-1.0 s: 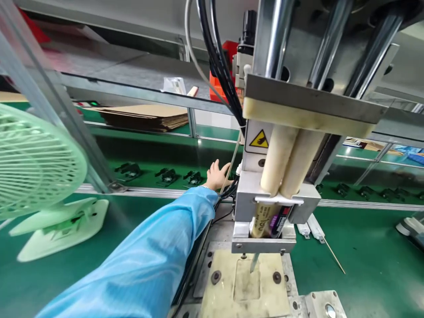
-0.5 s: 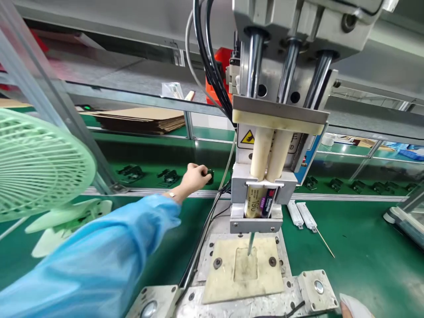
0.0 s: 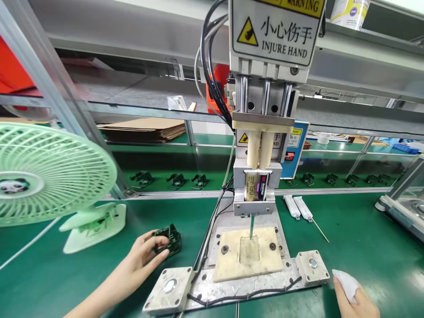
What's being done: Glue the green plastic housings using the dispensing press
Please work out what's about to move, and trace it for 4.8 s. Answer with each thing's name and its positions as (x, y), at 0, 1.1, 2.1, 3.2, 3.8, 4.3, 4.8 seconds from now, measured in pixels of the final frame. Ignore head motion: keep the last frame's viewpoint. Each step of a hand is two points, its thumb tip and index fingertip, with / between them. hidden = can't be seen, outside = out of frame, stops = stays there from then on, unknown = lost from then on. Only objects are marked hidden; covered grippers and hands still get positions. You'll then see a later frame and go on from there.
green plastic housing: (168, 240) (251, 243) stops
white wiping cloth: (346, 284) (348, 284) (333, 264) (330, 261) stops
left hand: (168, 246)/(166, 245) (250, 257)/(249, 227) (230, 286)/(230, 258) (181, 269)/(183, 264) stops
right hand: (334, 279)/(338, 279) (337, 280)/(336, 277) (321, 254)/(320, 254) (316, 254)/(319, 253) stops

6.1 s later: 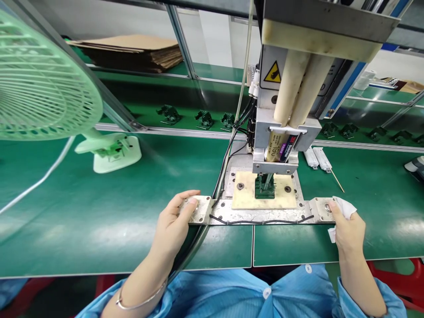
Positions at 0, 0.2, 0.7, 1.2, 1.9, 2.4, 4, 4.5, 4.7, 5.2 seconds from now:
green plastic housing: (264, 186) (264, 186) (264, 186) (262, 190) (264, 288) (263, 295) hidden hidden hidden hidden
green plastic housing: (228, 121) (228, 121) (228, 121) (228, 121) (228, 121) hidden hidden hidden hidden (245, 205)
white wiping cloth: (344, 208) (344, 207) (344, 208) (344, 208) (293, 316) outside hidden hidden hidden (349, 220)
left hand: (198, 198)/(199, 195) (198, 198)/(199, 195) (243, 196)/(232, 170) (271, 193)/(263, 181) outside/(286, 280) outside/(264, 272) unknown
right hand: (329, 201)/(333, 200) (329, 202)/(333, 200) (328, 201)/(332, 201) (329, 200)/(331, 199) (288, 299)/outside (329, 313)/(331, 306) unknown

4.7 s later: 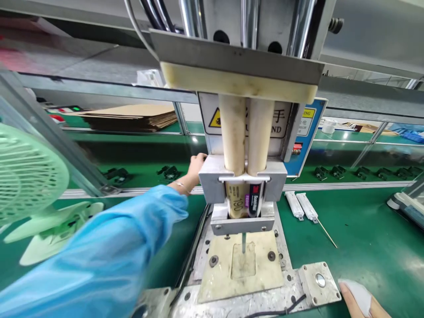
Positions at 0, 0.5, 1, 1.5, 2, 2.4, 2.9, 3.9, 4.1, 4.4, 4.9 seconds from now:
green plastic housing: hidden (216, 303) (247, 254) (245, 259) stops
white wiping cloth: hidden (357, 293) (356, 293) (351, 282) (342, 276) stops

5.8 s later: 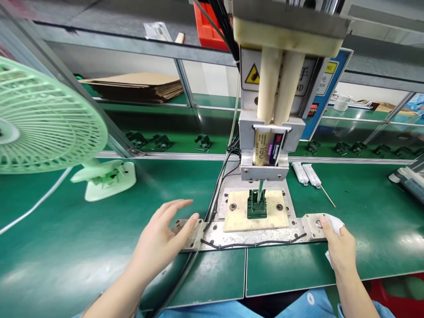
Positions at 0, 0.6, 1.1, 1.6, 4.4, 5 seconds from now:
green plastic housing: (257, 204) (258, 206) (238, 241) (229, 273) hidden hidden
green plastic housing: hidden hidden hidden hidden (256, 231) (257, 206)
white wiping cloth: (335, 223) (335, 225) (337, 225) hidden (343, 241) (344, 240)
left hand: (201, 214)/(196, 206) (263, 210)/(256, 197) (247, 237)/(238, 233) (225, 304)/(228, 247) (260, 235)/(258, 217) (254, 219)/(251, 185)

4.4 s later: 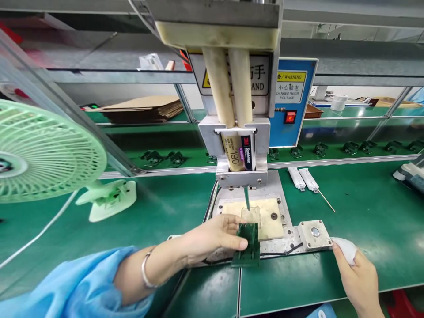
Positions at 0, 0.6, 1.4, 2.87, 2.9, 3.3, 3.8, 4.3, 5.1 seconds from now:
green plastic housing: (247, 244) (251, 216) stops
white wiping cloth: (346, 249) (346, 247) (334, 229) stops
left hand: (249, 248)/(250, 228) (246, 231)/(244, 195) (185, 234)/(186, 230) stops
right hand: (334, 245)/(332, 244) (335, 244)/(333, 245) (317, 224)/(323, 223) stops

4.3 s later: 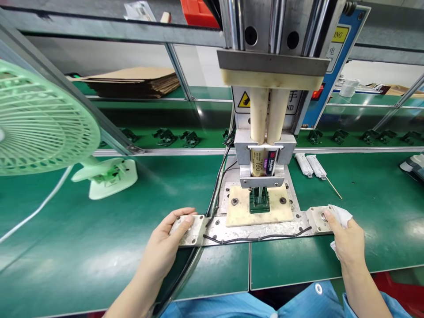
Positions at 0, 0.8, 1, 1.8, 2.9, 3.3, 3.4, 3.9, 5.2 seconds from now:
green plastic housing: (259, 201) (259, 201) (259, 201) (253, 240) outside outside outside outside hidden
white wiping cloth: (341, 216) (342, 216) (341, 215) (341, 216) outside outside outside outside hidden
left hand: (195, 215)/(193, 213) (196, 214)/(193, 212) (214, 209)/(207, 195) (258, 214)/(249, 233) outside outside/(220, 295) outside/(222, 314) outside unknown

